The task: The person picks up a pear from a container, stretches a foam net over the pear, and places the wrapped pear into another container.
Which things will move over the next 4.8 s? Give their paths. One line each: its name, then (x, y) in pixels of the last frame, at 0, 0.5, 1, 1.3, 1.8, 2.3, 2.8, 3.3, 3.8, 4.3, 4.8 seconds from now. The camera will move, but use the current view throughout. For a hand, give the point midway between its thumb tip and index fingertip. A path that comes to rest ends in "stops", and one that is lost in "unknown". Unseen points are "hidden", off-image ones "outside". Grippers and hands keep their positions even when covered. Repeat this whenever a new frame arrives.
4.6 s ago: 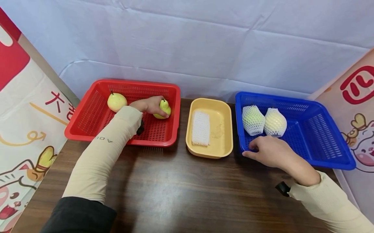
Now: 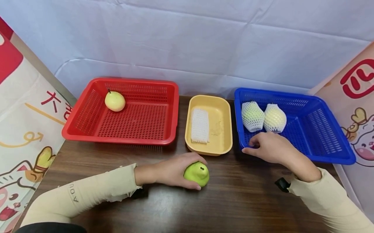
left hand: (208, 177) (209, 179) (212, 178) (212, 177) (212, 177) (210, 174) (204, 169) (189, 156) (173, 141) (167, 141) (167, 145)
right hand: (253, 153) (253, 153) (253, 153) (253, 153) (253, 153) (253, 153) (253, 153) (253, 153) (252, 154) (250, 144) (239, 133)

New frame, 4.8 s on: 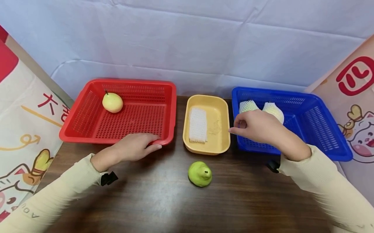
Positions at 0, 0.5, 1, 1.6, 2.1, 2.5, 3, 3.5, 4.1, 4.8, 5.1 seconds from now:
white foam net sleeve: (198, 125) (198, 125) (198, 125) (197, 123) (197, 121) (198, 118) (198, 116) (198, 114) (199, 113) (202, 112) (203, 112)
right hand: (236, 132) (213, 130) (206, 133) (203, 136) (204, 134) (205, 132) (207, 128) (208, 124) (212, 119) (222, 115) (224, 116)

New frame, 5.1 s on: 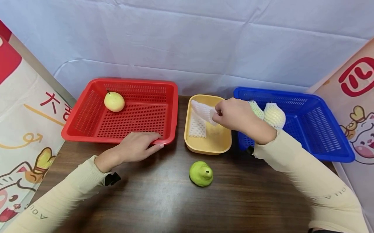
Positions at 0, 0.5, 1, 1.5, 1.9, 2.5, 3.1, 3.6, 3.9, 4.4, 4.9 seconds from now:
white foam net sleeve: (205, 112) (205, 112) (200, 113) (193, 121) (189, 126) (187, 126) (188, 127) (195, 121) (196, 118) (198, 117) (199, 116)
left hand: (168, 143) (168, 141) (165, 122) (171, 114) (173, 119) (173, 120) (171, 117) (177, 115) (193, 122) (197, 118) (190, 119)
right hand: (226, 116) (229, 118) (227, 122) (222, 131) (221, 133) (218, 135) (224, 132) (223, 131) (220, 129) (216, 133) (217, 134)

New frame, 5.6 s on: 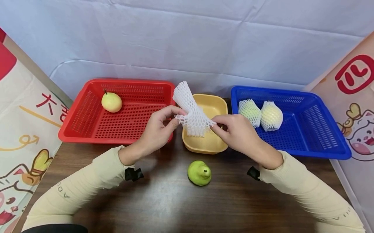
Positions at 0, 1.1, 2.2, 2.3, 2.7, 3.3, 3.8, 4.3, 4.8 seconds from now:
white foam net sleeve: (191, 110) (202, 135) (207, 163) (207, 163) (204, 165) (205, 156) (203, 167) stops
left hand: (188, 118) (189, 145) (195, 167) (195, 167) (195, 169) (193, 155) (194, 165) (193, 168) (194, 174)
right hand: (215, 127) (224, 147) (224, 170) (224, 170) (220, 170) (226, 163) (222, 170) (219, 171) (218, 170)

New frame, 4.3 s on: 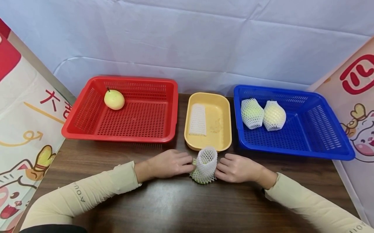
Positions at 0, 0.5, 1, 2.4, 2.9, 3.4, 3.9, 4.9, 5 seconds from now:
left hand: (195, 167) (196, 173) (204, 169) stops
right hand: (221, 170) (220, 169) (217, 176) (212, 171) (211, 170) stops

